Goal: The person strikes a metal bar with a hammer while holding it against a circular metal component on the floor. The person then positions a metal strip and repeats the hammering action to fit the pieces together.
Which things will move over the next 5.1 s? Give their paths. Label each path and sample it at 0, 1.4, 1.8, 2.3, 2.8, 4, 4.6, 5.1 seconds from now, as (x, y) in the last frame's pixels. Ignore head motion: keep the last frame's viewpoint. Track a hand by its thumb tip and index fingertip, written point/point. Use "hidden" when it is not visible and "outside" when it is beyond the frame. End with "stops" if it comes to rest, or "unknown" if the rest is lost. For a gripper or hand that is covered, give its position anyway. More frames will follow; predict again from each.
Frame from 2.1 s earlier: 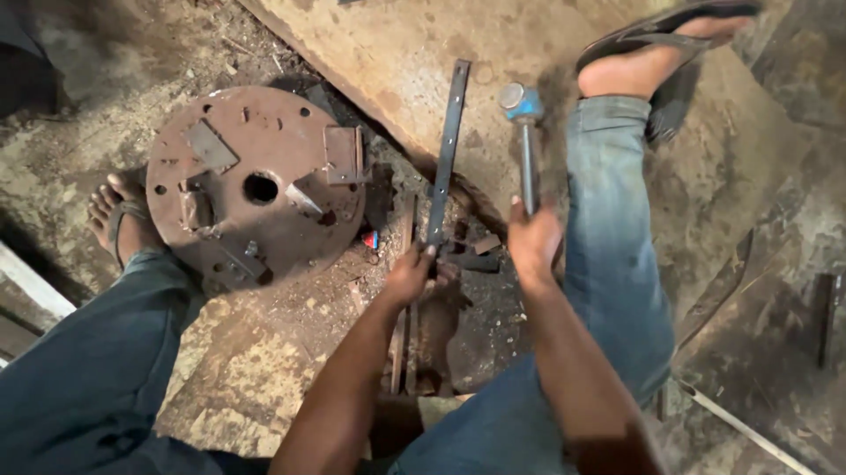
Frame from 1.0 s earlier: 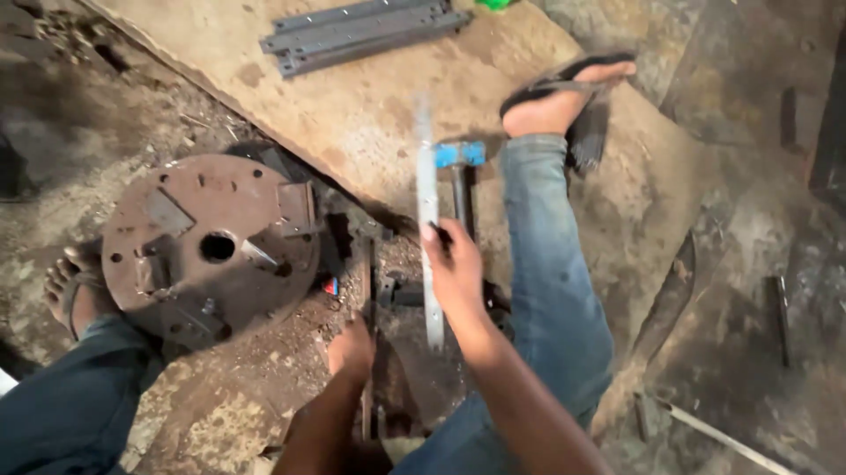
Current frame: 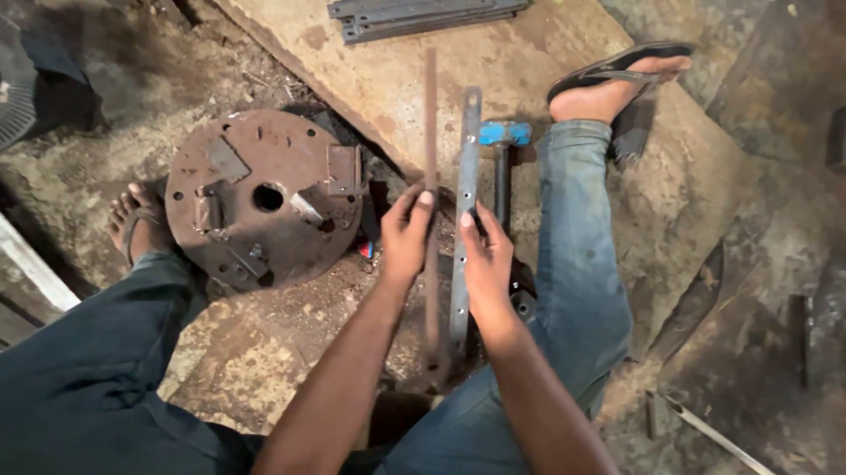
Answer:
long rusty metal bar: (431, 214) (455, 206) stops
left hand: (425, 199)/(426, 186) (446, 212)/(452, 197) (446, 212)/(450, 197) (447, 213)/(452, 198) (447, 214)/(450, 200) (440, 201)/(447, 189) (442, 205)/(447, 191) (445, 208)/(448, 191)

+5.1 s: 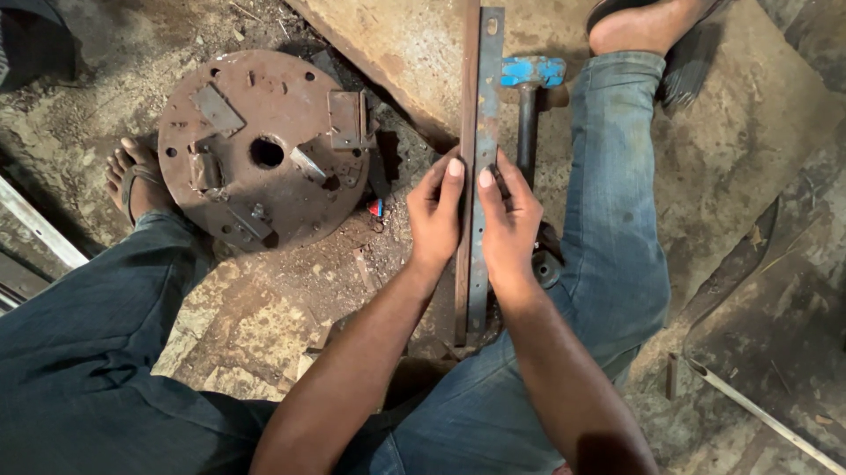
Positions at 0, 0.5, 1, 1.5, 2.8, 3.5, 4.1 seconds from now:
blue-headed hammer: (526, 139) (526, 139) (526, 139) (526, 139) (526, 139) (497, 115) (308, 239)
gray metal strip with holes: (485, 169) (484, 172) (479, 176) (430, 181) (294, 181) (285, 171) (298, 178)
long rusty metal bar: (467, 164) (465, 167) (459, 169) (406, 265) (282, 262) stops
left hand: (457, 168)/(460, 148) (455, 170)/(460, 151) (449, 172)/(453, 156) (413, 260)/(403, 251) (228, 254)/(234, 254) (223, 242)/(227, 243) (228, 257)/(231, 259)
right hand: (484, 176)/(492, 148) (483, 178)/(489, 150) (482, 176)/(484, 154) (427, 200)/(432, 171) (380, 160)/(385, 126) (489, 136)/(503, 138) (329, 266)/(356, 258)

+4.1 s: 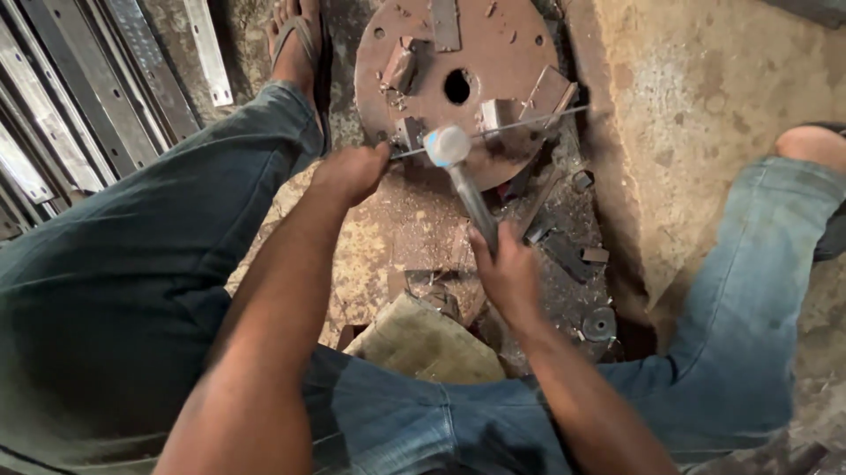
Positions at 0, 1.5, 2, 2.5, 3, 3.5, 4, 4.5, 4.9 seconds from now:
blue-headed hammer: (469, 195) (476, 196) (483, 189) (519, 184) (479, 193) (474, 187) (476, 192) (510, 186) (493, 180)
gray metal strip with holes: (484, 133) (493, 126) (440, 155) (467, 138) (487, 122) (485, 128) (440, 135) (452, 149) (447, 132)
left hand: (377, 159)/(373, 161) (382, 161)/(384, 159) (392, 166)/(394, 163) (390, 150)/(387, 154) (387, 149)/(379, 161) (377, 159)/(370, 161) (362, 165)/(358, 165) (356, 170)/(352, 168) (377, 151)/(372, 153)
right hand: (474, 233)/(492, 239) (478, 234)/(496, 242) (484, 232)/(495, 244) (511, 232)/(524, 245) (480, 233)/(498, 240) (481, 224)/(498, 229) (479, 232)/(498, 236) (504, 229)/(515, 239) (490, 226)/(504, 236)

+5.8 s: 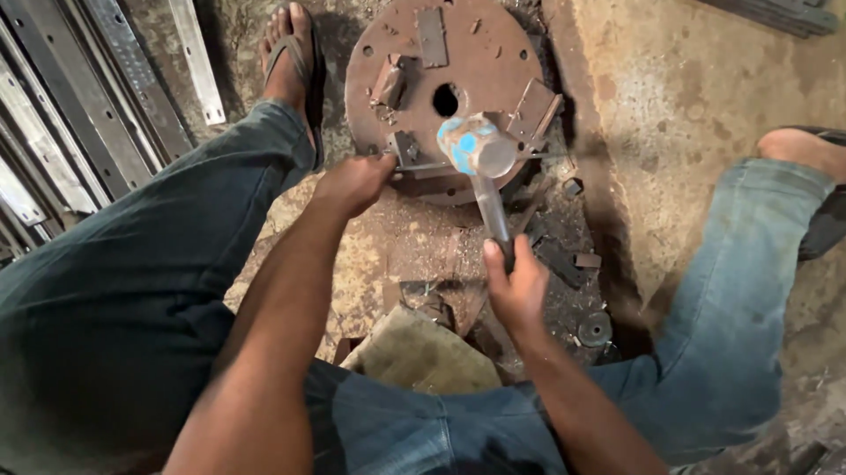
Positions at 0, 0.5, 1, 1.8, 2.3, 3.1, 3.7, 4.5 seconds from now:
blue-headed hammer: (488, 198) (481, 196) (482, 207) (465, 221) (459, 222) (492, 212) (687, 216) (792, 254)
gray metal strip with holes: (447, 165) (438, 150) (477, 132) (468, 139) (463, 155) (432, 149) (494, 147) (623, 242)
left hand: (380, 172)/(381, 172) (372, 163)/(368, 167) (362, 167)/(356, 171) (372, 173)/(368, 176) (372, 173)/(365, 177) (356, 173)/(346, 172) (431, 187)/(414, 175) (614, 288)/(618, 314)
right hand: (487, 247)/(499, 257) (478, 236)/(485, 246) (478, 245)/(496, 251) (466, 255)/(481, 258) (461, 254)/(476, 257) (477, 242)/(491, 248) (632, 236)/(640, 249) (590, 221)/(638, 194)

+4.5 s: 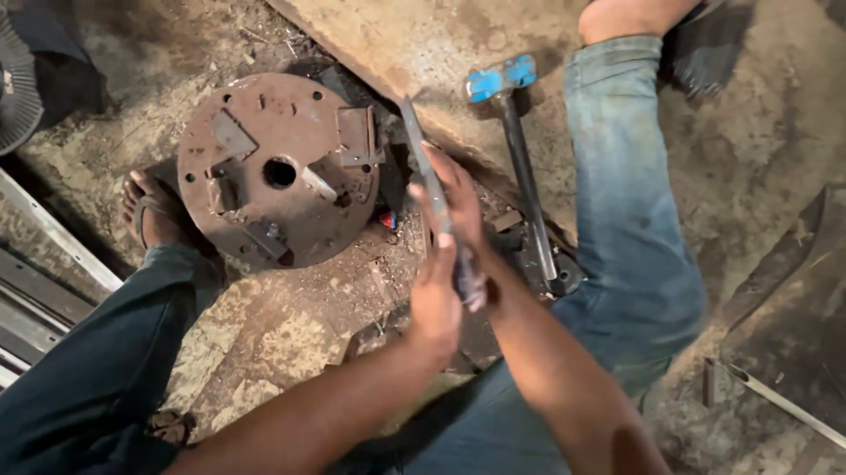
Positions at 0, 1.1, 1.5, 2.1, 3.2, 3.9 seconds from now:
gray metal strip with holes: (435, 195) (547, 170) (515, 177) (471, 203) stops
long rusty metal bar: (426, 243) (430, 265) (422, 218) (443, 185) (454, 188) (455, 190)
left hand: (447, 240)/(467, 258) (436, 270)/(422, 257) (432, 229)/(420, 210) (441, 191)/(436, 157) (449, 194)/(448, 164) (449, 197)/(448, 166)
right hand: (406, 194)/(425, 146) (544, 182)/(542, 163) (513, 190)/(518, 168) (472, 204)/(471, 183) stops

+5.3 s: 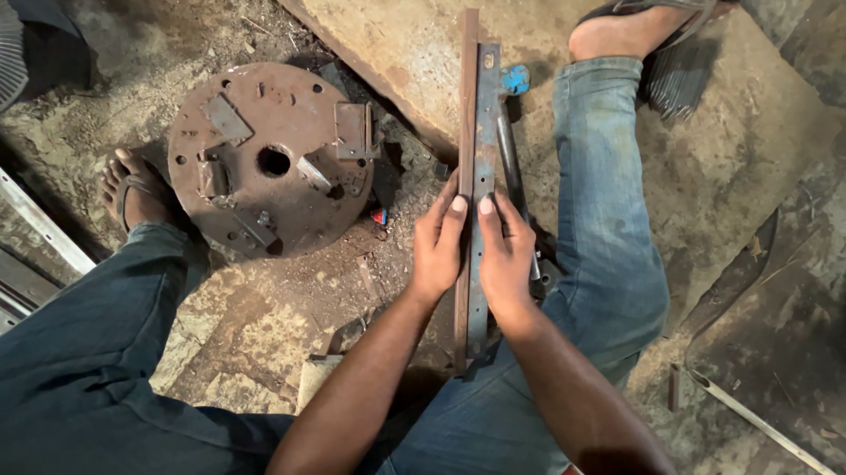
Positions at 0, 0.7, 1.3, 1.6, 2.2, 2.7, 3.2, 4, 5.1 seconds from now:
gray metal strip with holes: (482, 202) (484, 201) (485, 203) (534, 191) (472, 194) stops
long rusty metal bar: (465, 190) (467, 189) (465, 191) (444, 188) (450, 185) stops
left hand: (459, 202)/(460, 171) (460, 202)/(459, 172) (458, 200)/(457, 171) (437, 185)/(437, 159) (443, 185)/(441, 154) (447, 189)/(445, 158) stops
right hand: (485, 203)/(478, 192) (486, 205)/(481, 191) (491, 198)/(483, 182) (551, 191)/(520, 168) (477, 203)/(470, 200) (477, 203)/(468, 203) (485, 202)/(475, 185) (478, 204)/(474, 182) (476, 204)/(472, 181)

